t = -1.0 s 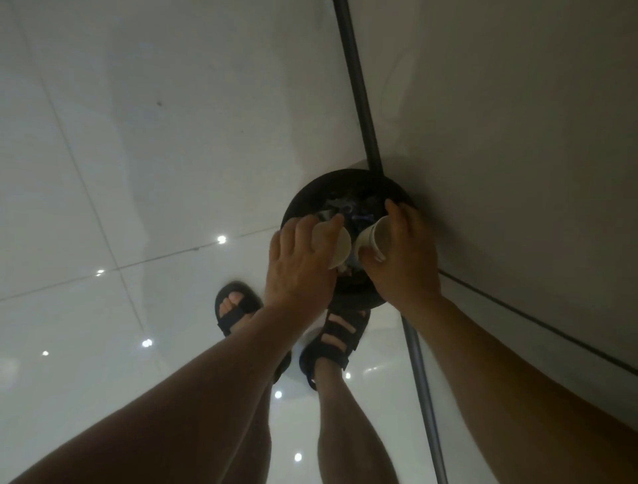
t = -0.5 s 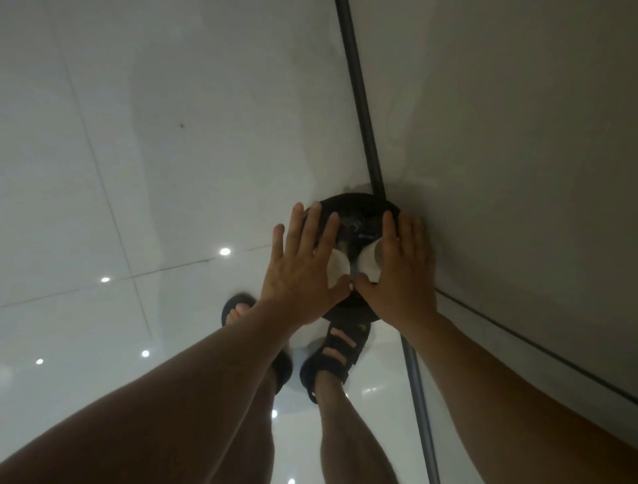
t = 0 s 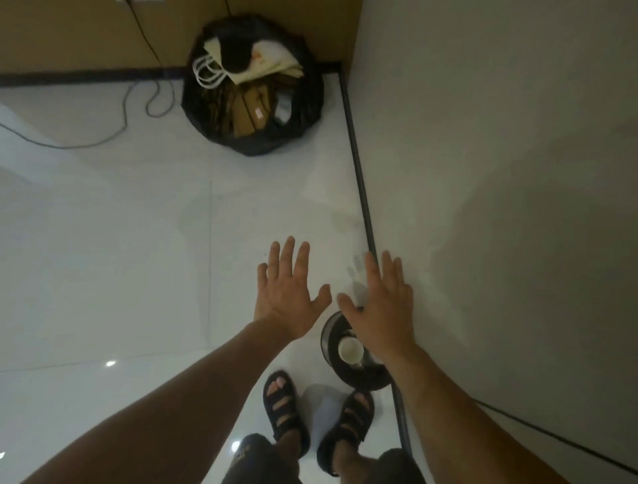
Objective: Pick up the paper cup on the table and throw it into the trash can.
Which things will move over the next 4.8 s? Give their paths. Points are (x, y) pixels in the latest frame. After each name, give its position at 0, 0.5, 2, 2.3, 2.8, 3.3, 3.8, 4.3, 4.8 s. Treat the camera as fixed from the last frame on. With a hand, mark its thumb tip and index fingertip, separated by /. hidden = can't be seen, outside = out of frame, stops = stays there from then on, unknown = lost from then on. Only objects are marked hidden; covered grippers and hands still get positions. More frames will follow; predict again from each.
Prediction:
left hand: (328, 281)/(302, 239) (184, 333)/(84, 247) unknown
right hand: (337, 290)/(371, 249) (226, 335)/(273, 219) unknown

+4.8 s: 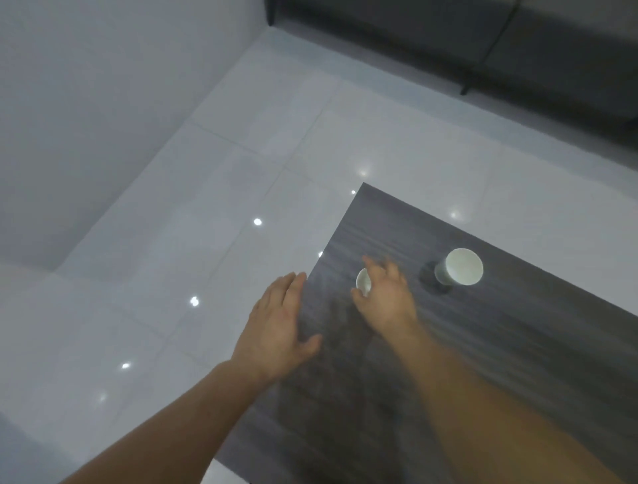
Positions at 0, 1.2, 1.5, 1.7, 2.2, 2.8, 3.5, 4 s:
white paper cup: (365, 282) (367, 340) outside hidden hidden hidden hidden hidden
white paper cup: (460, 268) (434, 345) outside hidden hidden hidden hidden hidden
left hand: (324, 331)/(300, 268) (370, 386)/(369, 313) outside unknown
right hand: (355, 286)/(367, 253) (425, 364)/(450, 309) outside unknown

